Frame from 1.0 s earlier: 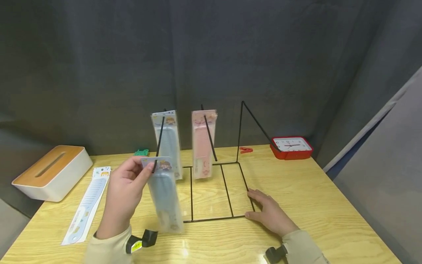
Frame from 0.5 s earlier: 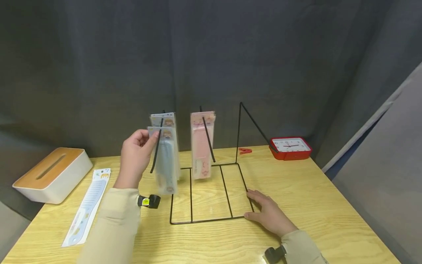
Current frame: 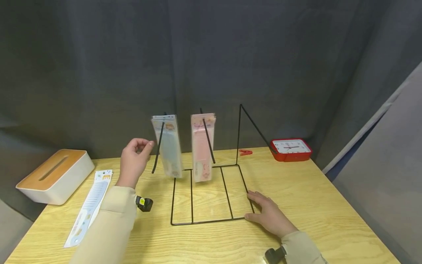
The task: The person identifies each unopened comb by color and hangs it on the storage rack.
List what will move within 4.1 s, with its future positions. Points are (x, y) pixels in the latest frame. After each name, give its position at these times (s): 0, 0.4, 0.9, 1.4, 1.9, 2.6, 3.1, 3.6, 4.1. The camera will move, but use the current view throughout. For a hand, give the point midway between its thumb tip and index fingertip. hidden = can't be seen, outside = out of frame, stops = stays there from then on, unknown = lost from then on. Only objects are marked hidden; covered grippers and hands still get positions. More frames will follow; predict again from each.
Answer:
packaged blue wide-tooth comb on white card: (90, 207) (90, 207) (86, 207) (108, 185) (110, 215) (130, 223) (151, 221) (159, 210) (165, 169)
left hand: (159, 144) (133, 170) (123, 177) (118, 179) (121, 185) (148, 182) (161, 177) (163, 162) (168, 134)

